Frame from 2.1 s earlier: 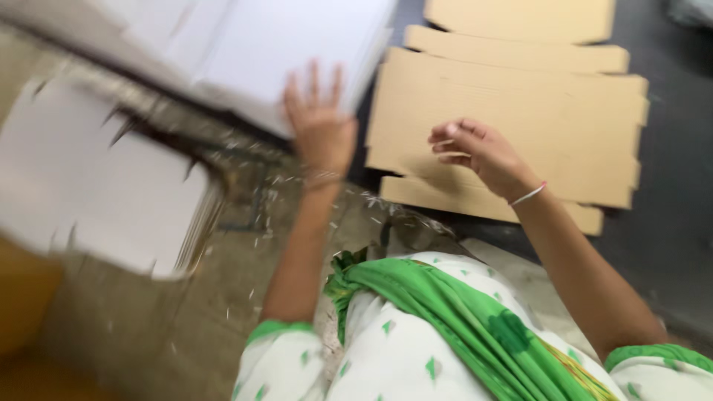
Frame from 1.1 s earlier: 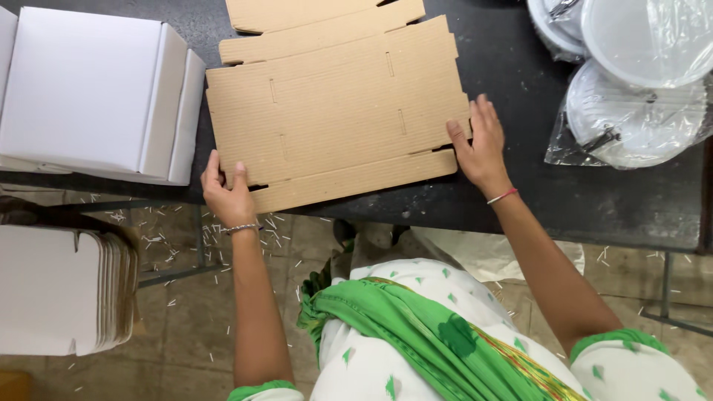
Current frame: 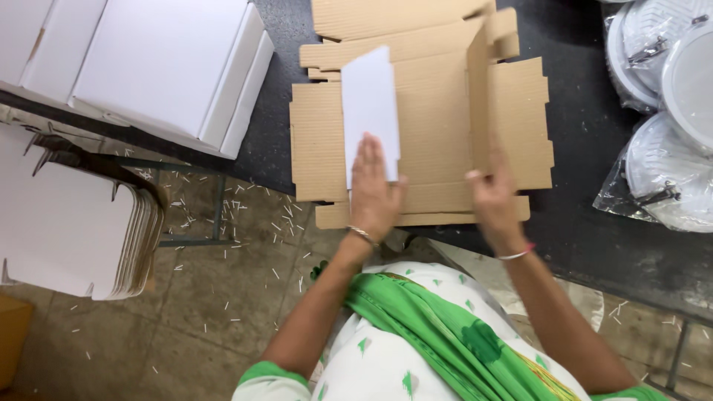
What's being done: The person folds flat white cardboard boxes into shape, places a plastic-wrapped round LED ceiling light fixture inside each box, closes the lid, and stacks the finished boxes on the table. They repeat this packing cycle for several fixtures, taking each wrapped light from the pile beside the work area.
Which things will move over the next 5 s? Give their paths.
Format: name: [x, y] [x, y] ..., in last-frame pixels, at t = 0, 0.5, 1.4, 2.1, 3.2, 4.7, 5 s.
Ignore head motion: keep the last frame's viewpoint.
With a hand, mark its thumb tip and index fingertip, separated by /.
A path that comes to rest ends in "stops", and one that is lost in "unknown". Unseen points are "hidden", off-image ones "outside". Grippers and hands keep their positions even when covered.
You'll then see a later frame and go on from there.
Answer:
white cardboard box with brown inside: [418, 128] [412, 131] [405, 127] [403, 135] [400, 130] [410, 128] [415, 119]
left hand: [402, 177]/[370, 139] [371, 133]/[361, 111] [376, 86]/[372, 64] [270, 78]/[277, 65] [251, 79]/[274, 62] [349, 93]/[319, 60] [347, 97]/[311, 74]
right hand: [474, 177]/[491, 137] [479, 128]/[462, 122] [443, 88]/[450, 68] [554, 83]/[518, 88] [412, 197]/[409, 191] [387, 208]/[387, 182] [359, 187]/[371, 159]

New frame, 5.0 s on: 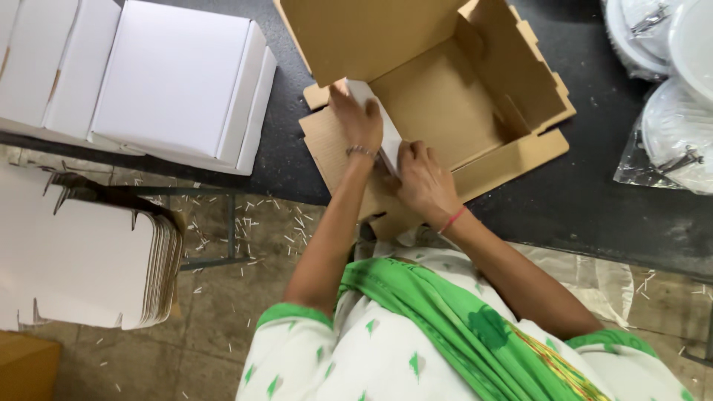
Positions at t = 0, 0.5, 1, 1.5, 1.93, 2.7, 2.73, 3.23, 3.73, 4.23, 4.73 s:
white cardboard box with brown inside: [437, 109] [458, 95] [453, 105] [415, 102] [412, 100] [403, 91] [403, 91] [412, 96] [432, 108] [419, 106] [421, 110]
plastic-wrapped round LED light: [695, 42] [695, 42] [695, 42] [695, 42] [695, 42] [695, 42] [695, 42] [695, 42] [695, 42] [695, 42] outside
small cardboard scrap strip: hidden hidden hidden [379, 66] [379, 66] [379, 66] [379, 66] [379, 66] [379, 66] [436, 156] hidden
left hand: [371, 96]/[334, 79] [420, 152]/[418, 136] [387, 132]/[395, 127] [371, 153]/[378, 153] [449, 188]/[435, 162] [433, 151]/[428, 130] [440, 152]/[431, 134] [462, 146]/[442, 147] [457, 180]/[451, 149] [413, 176]/[421, 169] [409, 178]/[417, 172]
right hand: [395, 179]/[404, 151] [451, 168]/[451, 151] [423, 185]/[432, 165] [508, 133]/[502, 126] [504, 131]/[487, 124] [477, 109]/[457, 97] [478, 123]/[459, 103] [464, 149]/[478, 125] [479, 85]/[456, 69] [450, 147]/[453, 145] [666, 63]/[704, 34]

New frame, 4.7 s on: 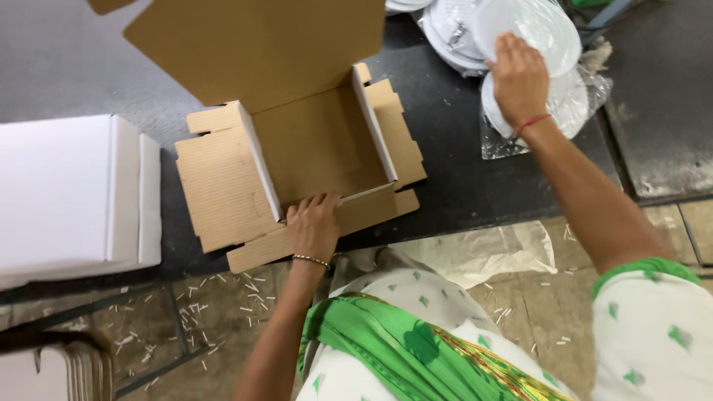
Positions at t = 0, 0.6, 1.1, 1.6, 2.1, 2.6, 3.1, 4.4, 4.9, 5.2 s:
white cardboard box with brown inside: [320, 145] [320, 141] [320, 141] [322, 138] [327, 141] [323, 131] [300, 77] [289, 68] [290, 75] [303, 70]
plastic-wrapped round LED light: [527, 33] [398, 101] [327, 143] [327, 143] hidden hidden hidden hidden hidden hidden
left hand: [331, 207]/[337, 200] [304, 182]/[300, 166] [228, 109]/[171, 88] [232, 47]/[209, 34] [289, 202]/[287, 176] [294, 206]/[271, 155] [229, 66]/[201, 45] [208, 25]/[193, 27] [250, 117]/[207, 62] [236, 102]/[208, 47]
right hand: [491, 59]/[505, 33] [458, 70]/[456, 49] [398, 66]/[396, 66] unknown

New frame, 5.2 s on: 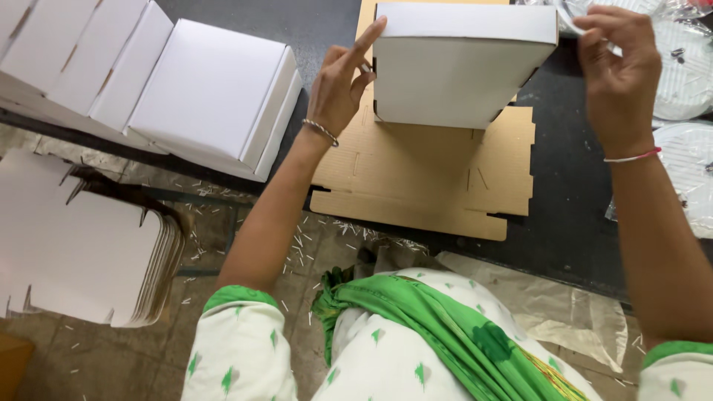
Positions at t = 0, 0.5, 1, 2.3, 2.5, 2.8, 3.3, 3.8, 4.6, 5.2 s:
white cardboard box with brown inside: [455, 67] [458, 118] [440, 163] [198, 94] [181, 81] stops
white cardboard box with brown inside: [421, 154] [421, 154] [421, 154] [421, 154] [421, 154] [403, 148] [416, 161] [445, 159] [445, 159] [436, 159]
left hand: [373, 76]/[380, 22] [331, 169]/[371, 123] [340, 163]/[355, 159] [298, 231]/[292, 221] [300, 206]/[280, 190] [301, 181]/[288, 166] [312, 197]/[297, 186] [347, 211]/[349, 198] [384, 145]/[377, 142] [397, 119]/[392, 93]
right hand: [589, 43]/[580, 36] [533, 97]/[488, 113] [519, 149]/[509, 159] [286, 89]/[306, 61] [391, 82]/[385, 77] [462, 148]/[475, 114] [521, 188]/[540, 171] [542, 199]/[539, 186] [521, 128]/[496, 133] [471, 115]/[493, 93]

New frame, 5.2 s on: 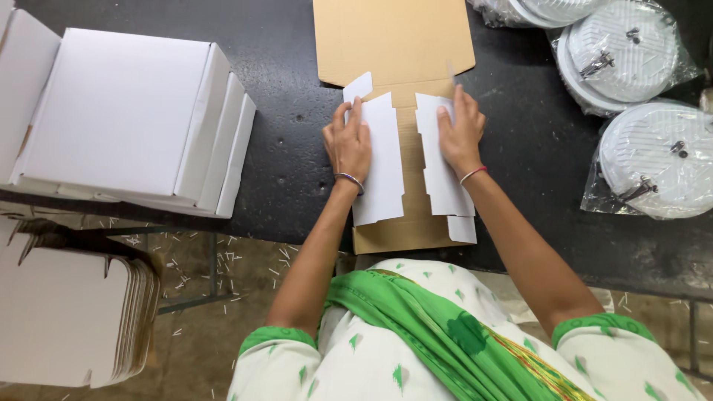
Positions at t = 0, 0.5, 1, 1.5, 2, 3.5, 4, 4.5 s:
left hand: [365, 124]/[356, 97] [358, 86]/[359, 98] [266, 176]/[284, 178] [374, 245]/[376, 218] [324, 194]/[319, 166] [361, 140]/[337, 122] [369, 137]/[338, 119] [361, 141]/[335, 119]
right hand: [439, 110]/[458, 85] [448, 81]/[445, 96] [561, 142]/[525, 153] [454, 250]/[457, 239] [436, 228]/[428, 221] [435, 233]/[395, 221] [432, 225]/[397, 214] [419, 232]/[418, 210]

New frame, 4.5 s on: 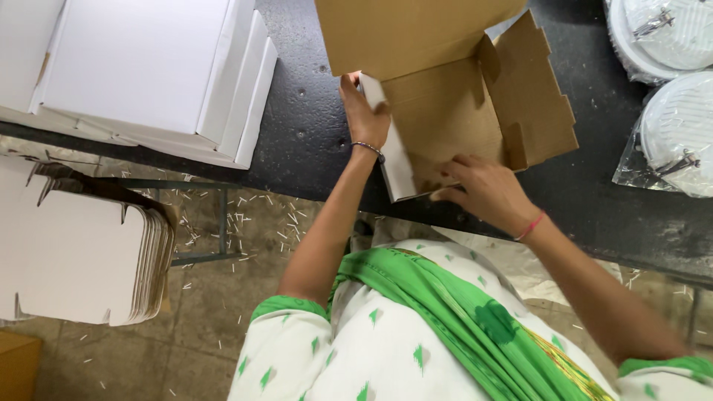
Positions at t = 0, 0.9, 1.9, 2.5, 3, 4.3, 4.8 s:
white cardboard box with brown inside: [443, 120] [448, 101] [421, 111] [411, 86] [409, 80] [382, 115] [412, 126]
plastic-wrapped round LED light: [682, 134] [682, 134] [682, 134] [682, 134] [682, 134] [669, 139] [653, 147]
left hand: [385, 102]/[359, 75] [420, 160]/[411, 146] [376, 153]/[383, 150] [428, 178]/[411, 157] [410, 127]/[397, 108] [395, 177]/[422, 161] [411, 186]/[430, 171]
right hand: [439, 197]/[439, 175] [441, 170]/[441, 158] [540, 137]/[520, 124] [499, 143]/[479, 129] [483, 104]/[456, 85] [592, 167]/[633, 137] [637, 162]/[652, 119]

